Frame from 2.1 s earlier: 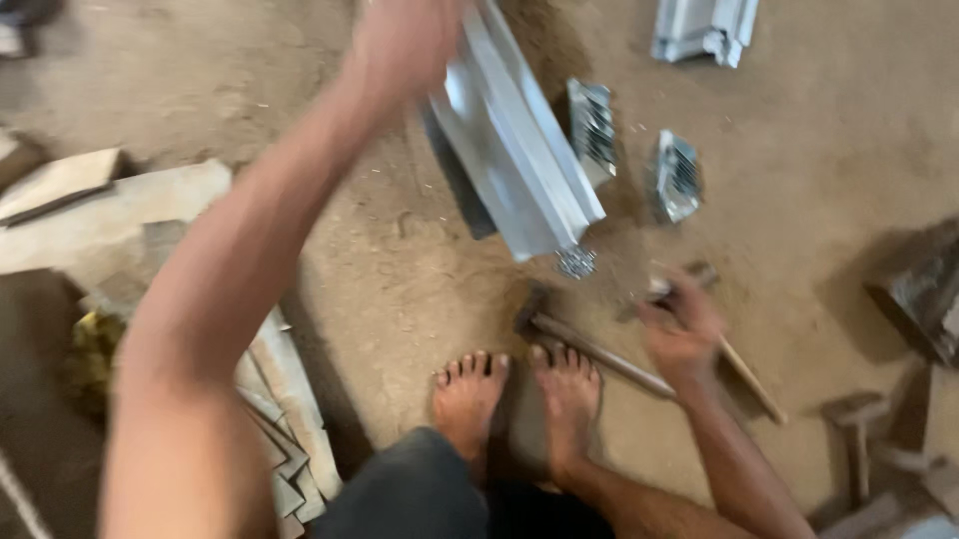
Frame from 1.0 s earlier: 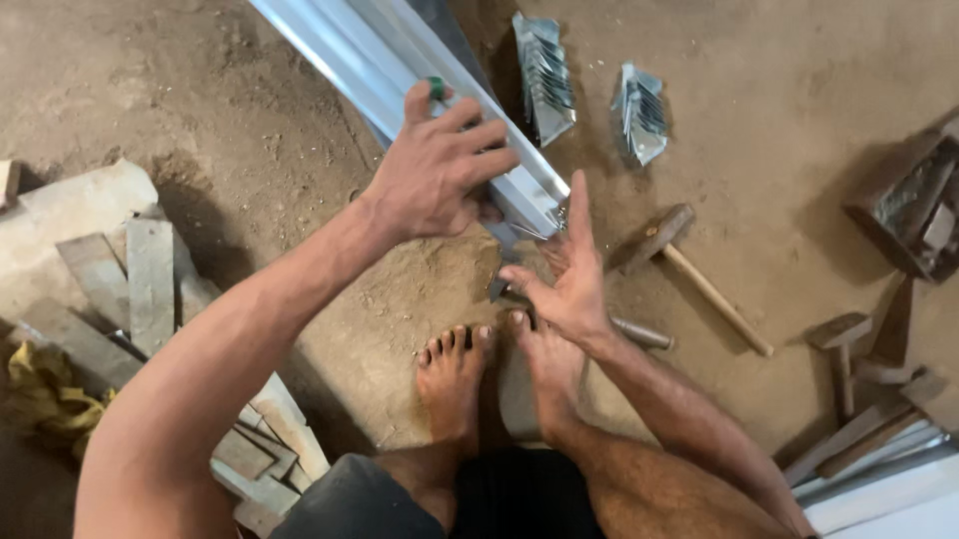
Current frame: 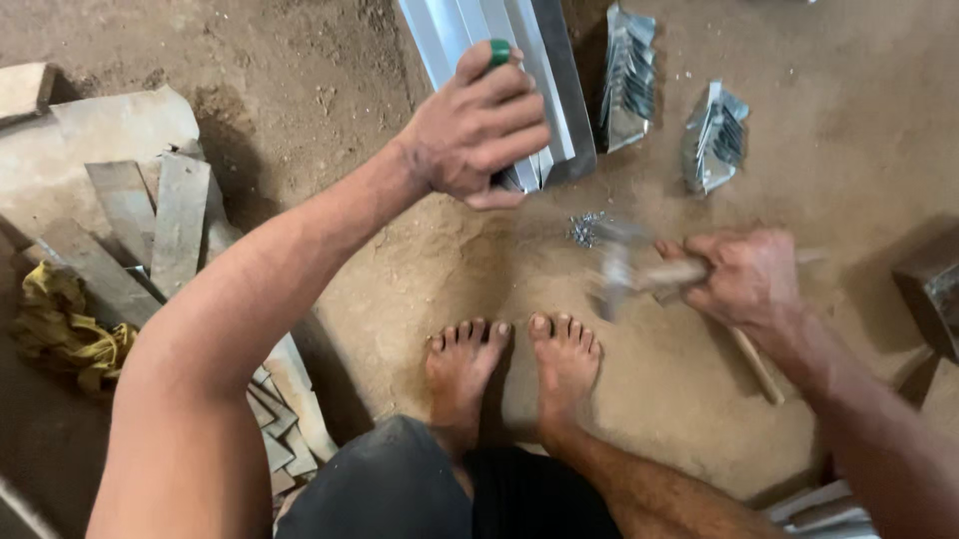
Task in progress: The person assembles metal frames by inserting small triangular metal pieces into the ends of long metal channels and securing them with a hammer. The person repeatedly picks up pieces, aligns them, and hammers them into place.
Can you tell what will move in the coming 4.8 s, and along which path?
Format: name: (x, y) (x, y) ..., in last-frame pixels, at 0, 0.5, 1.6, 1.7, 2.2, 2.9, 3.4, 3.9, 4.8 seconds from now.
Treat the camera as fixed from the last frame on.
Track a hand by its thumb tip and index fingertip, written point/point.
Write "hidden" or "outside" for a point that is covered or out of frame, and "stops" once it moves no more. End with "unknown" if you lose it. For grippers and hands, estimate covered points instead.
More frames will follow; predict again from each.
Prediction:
long folded metal channel: (479, 52) (480, 80) (465, 132) (470, 139) (463, 147) (420, 163) (428, 159) (458, 147) (450, 133)
small hammer with dark head and brown handle: (674, 274) (640, 240) (546, 319) stops
long pointed hammer with light wooden handle: (742, 344) (742, 344) (742, 344) (742, 344) (742, 344) (742, 344) (708, 308) (631, 303) (625, 322)
small triangular metal piece: hidden hidden (506, 240) (505, 240) (507, 224) (463, 242) (469, 233) (493, 214) (489, 206)
left hand: (533, 200)/(523, 136) (532, 204)/(525, 158) (517, 251)/(498, 194) (520, 251)/(495, 185) (526, 228)/(494, 147) (480, 253)/(445, 169) (499, 237)/(462, 153) (511, 220)/(481, 142) (506, 218)/(476, 136)
right hand: (666, 282)/(673, 266) (651, 241)/(641, 224) (513, 233)/(516, 226) (508, 225)/(510, 223) (622, 239)/(622, 223) (521, 219)/(521, 208) (696, 320)/(736, 309) (644, 351)/(655, 337) (612, 323)/(624, 313)

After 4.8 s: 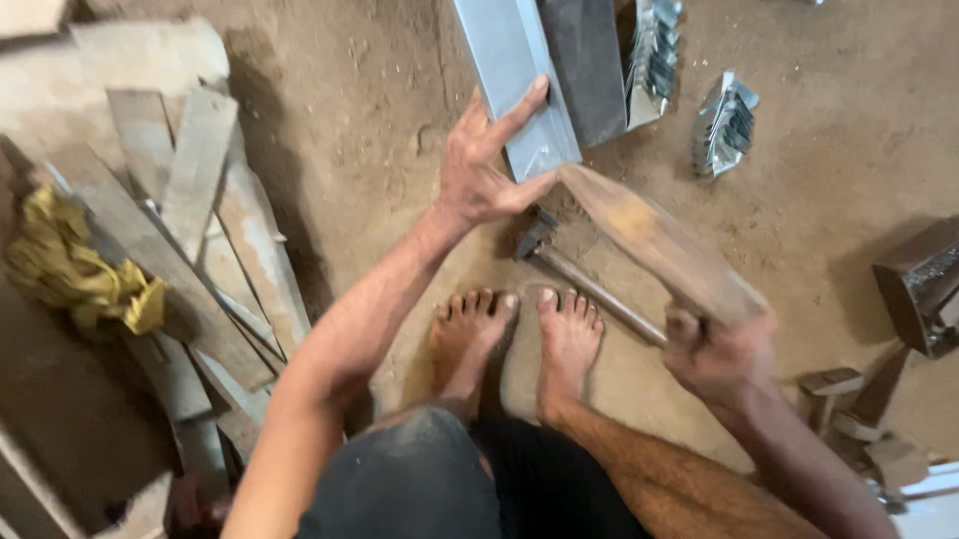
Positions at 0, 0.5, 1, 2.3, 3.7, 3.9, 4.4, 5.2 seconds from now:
long folded metal channel: (514, 78) (514, 76) (512, 72) (568, 69) (567, 69) (567, 71) (586, 107) (590, 109)
long pointed hammer with light wooden handle: (674, 277) (628, 207) (695, 250) (670, 281) (670, 281) (670, 281) (664, 318) (680, 253)
left hand: (555, 173)/(543, 80) (555, 166)/(542, 82) (554, 170)/(540, 86) (526, 88)/(561, 7) (552, 187)/(599, 66) (566, 172)/(591, 66) (581, 166)/(623, 68) (578, 172)/(609, 74)
right hand: (661, 278)/(671, 270) (653, 271)/(674, 261) (645, 275)/(664, 240) (599, 182)/(607, 171) (576, 137)/(566, 135) (579, 141)/(573, 131) (664, 368)/(687, 363) (675, 297)/(694, 293)

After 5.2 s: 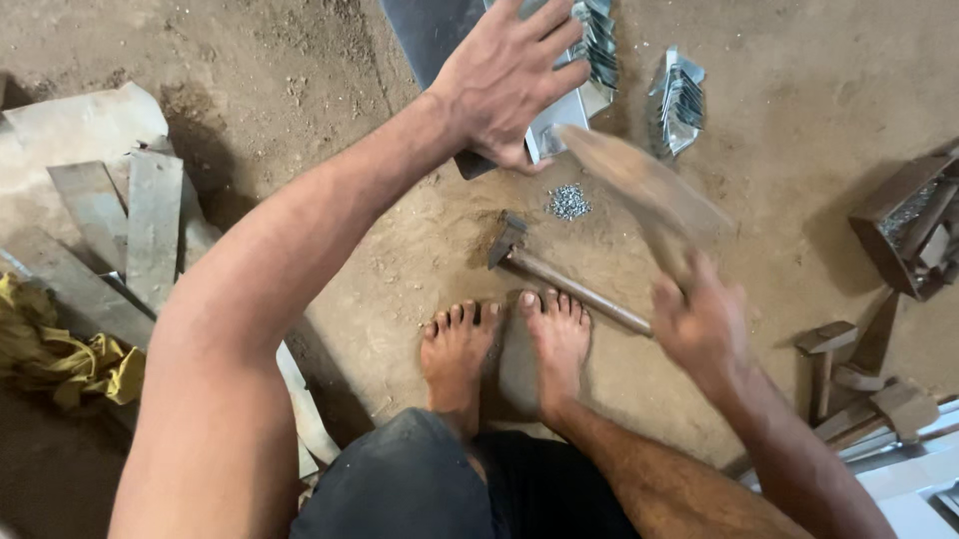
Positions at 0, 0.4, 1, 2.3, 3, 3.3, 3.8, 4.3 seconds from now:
long folded metal channel: (547, 97) (552, 93) (549, 89) outside outside outside outside outside
small hammer with dark head and brown handle: (566, 283) (566, 283) (566, 283) (582, 289) (587, 216) (516, 237) (544, 277) (573, 277)
long pointed hammer with light wooden handle: (659, 232) (631, 192) (785, 245) (748, 270) stops
left hand: (545, 163)/(560, 59) (532, 160)/(567, 60) (538, 165)/(571, 64) (464, 66)/(496, 28) (601, 9)/(497, 20) (607, 2)/(501, 6) outside outside
right hand: (660, 277)/(679, 270) (667, 276)/(685, 281) (712, 301)/(727, 288) (530, 276)/(541, 259) (568, 197)/(562, 175) (503, 221)/(511, 158) (537, 288)/(535, 256) outside

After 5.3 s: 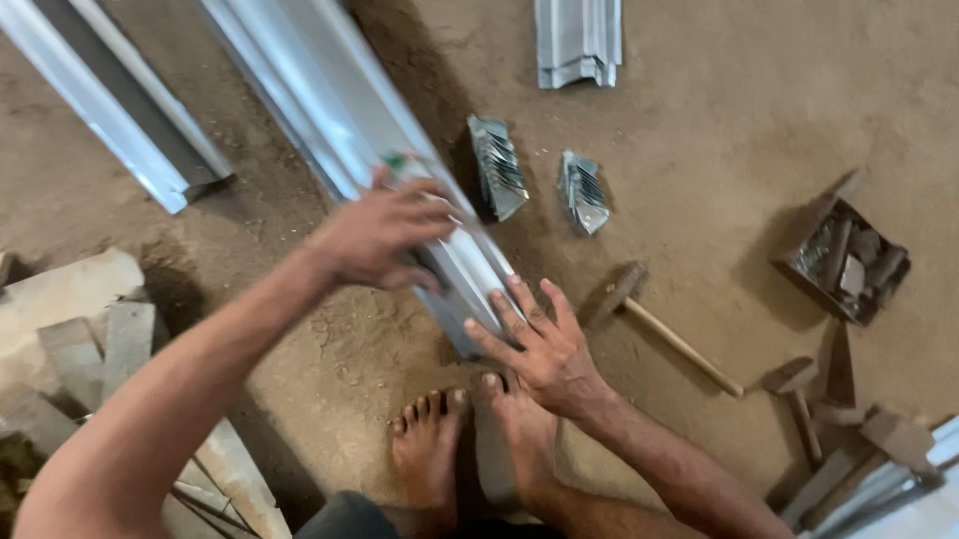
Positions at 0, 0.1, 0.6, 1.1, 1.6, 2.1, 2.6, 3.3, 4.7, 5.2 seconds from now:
long folded metal channel: (352, 135) (348, 140) (344, 138) (376, 177) (379, 165) (363, 168) (368, 168) (349, 175) (367, 171) (375, 214)
small hammer with dark head and brown handle: (508, 360) (508, 360) (508, 360) (508, 360) (508, 360) (508, 360) (508, 360) (508, 360) (530, 269) (502, 367)
small triangular metal piece: hidden hidden (552, 264) (551, 284) (526, 268) (512, 302) (523, 297) hidden hidden hidden
left hand: (446, 291)/(463, 229) (415, 261)/(428, 199) (424, 273)/(450, 214) (444, 288)/(473, 229) (463, 285)/(478, 230) (434, 254)/(450, 251) (441, 252)/(455, 249) (483, 310)/(453, 255) (427, 258)/(408, 211) (443, 313)/(428, 279)
right hand: (513, 349)/(499, 319) (536, 311)/(530, 283) (555, 266)/(573, 245) (538, 306)/(551, 274) (504, 278)/(527, 242) (503, 321)/(513, 274) (505, 315)/(513, 266) (488, 344)/(531, 275) (542, 250)/(539, 239) (490, 347)/(489, 310)

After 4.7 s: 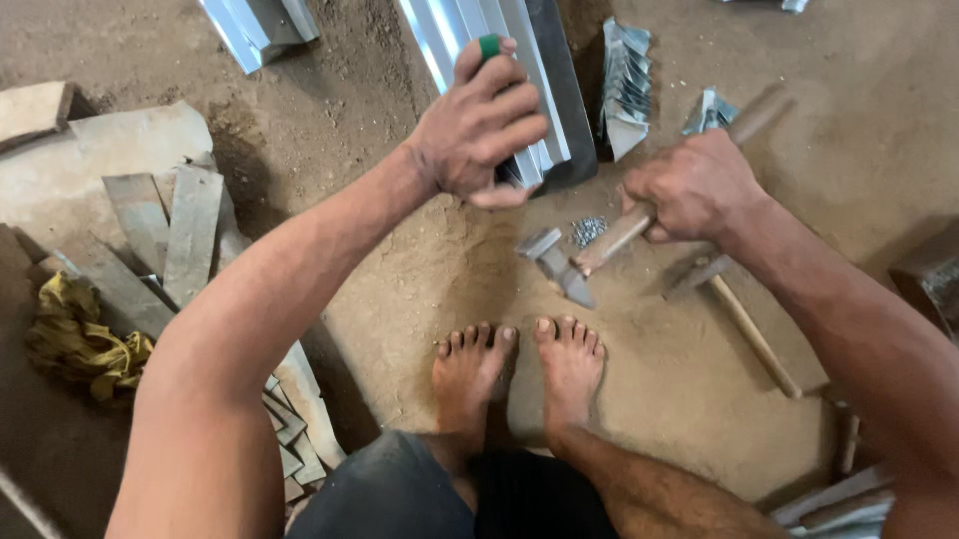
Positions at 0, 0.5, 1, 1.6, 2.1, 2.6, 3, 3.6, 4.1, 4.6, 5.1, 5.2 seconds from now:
long folded metal channel: (479, 67) (474, 127) (476, 127) (478, 138) (442, 156) (466, 139) (473, 144) (472, 141) (477, 131) (475, 141) (473, 142) (454, 152)
small hammer with dark head and brown handle: (629, 225) (572, 320) stops
long pointed hammer with light wooden handle: (737, 319) (737, 319) (737, 319) (737, 319) (737, 319) (718, 310) (624, 298) (620, 340) (653, 349) (660, 330) (671, 343) (671, 343)
small triangular metal piece: hidden hidden (522, 229) (520, 230) (477, 245) (503, 227) (504, 224) (507, 225) (509, 205) (506, 210) (503, 212) (486, 223)
left hand: (533, 192)/(521, 130) (529, 255)/(522, 214) (538, 238)/(515, 160) (542, 241)/(514, 156) (509, 257)/(477, 160) (523, 240)/(494, 151) (526, 229)/(501, 148) (528, 234)/(502, 151) (531, 224)/(503, 139) (527, 224)/(498, 139) (524, 224)/(493, 141) (510, 233)/(479, 148)
right hand: (647, 205)/(647, 192) (567, 301)/(573, 260) (550, 234)/(556, 227) (617, 255)/(623, 249) (538, 215)/(537, 198) (720, 347)/(748, 339) (640, 341)/(652, 326) (627, 347)/(627, 324) (649, 368)/(652, 349) (646, 323)/(656, 306) (546, 230)/(547, 214) (546, 238)/(548, 227)

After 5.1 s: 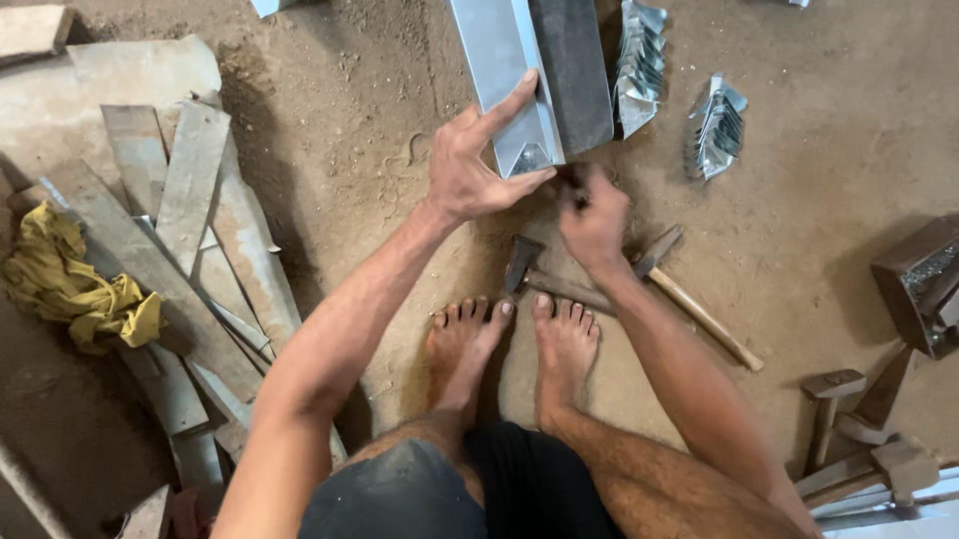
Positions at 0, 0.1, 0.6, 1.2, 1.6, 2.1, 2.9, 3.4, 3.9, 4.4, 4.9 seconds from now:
long folded metal channel: (505, 81) (486, 88) (493, 85) (501, 86) (501, 76) (501, 77) (500, 85) (501, 87) (502, 84) (538, 67) (553, 80)
long pointed hammer with light wooden handle: (686, 302) (686, 302) (686, 302) (672, 296) (677, 308) (620, 221) (605, 221) (640, 247) (630, 218) (677, 278) (677, 278)
small triangular metal piece: (529, 159) (512, 168) (518, 166) (524, 163) (526, 160) (523, 165) (521, 164) (523, 159) (525, 158) hidden hidden
left hand: (548, 176)/(528, 79) (534, 183)/(514, 84) (540, 183)/(520, 81) (544, 180)/(531, 80) (550, 179)/(533, 76) (547, 179)/(531, 81) (543, 178)/(525, 84) (544, 179)/(523, 83) (547, 173)/(526, 81) (549, 125)/(566, 92) (505, 80)/(506, 29)
right hand: (563, 192)/(565, 174) (564, 198)/(566, 187) (605, 211)/(621, 180) (697, 320)/(710, 315) (697, 345)/(697, 336) (642, 278)/(653, 276) (630, 273)/(648, 272) (642, 285)/(667, 275) (624, 275)/(643, 266) (633, 246)/(634, 235) (602, 203)/(611, 201)

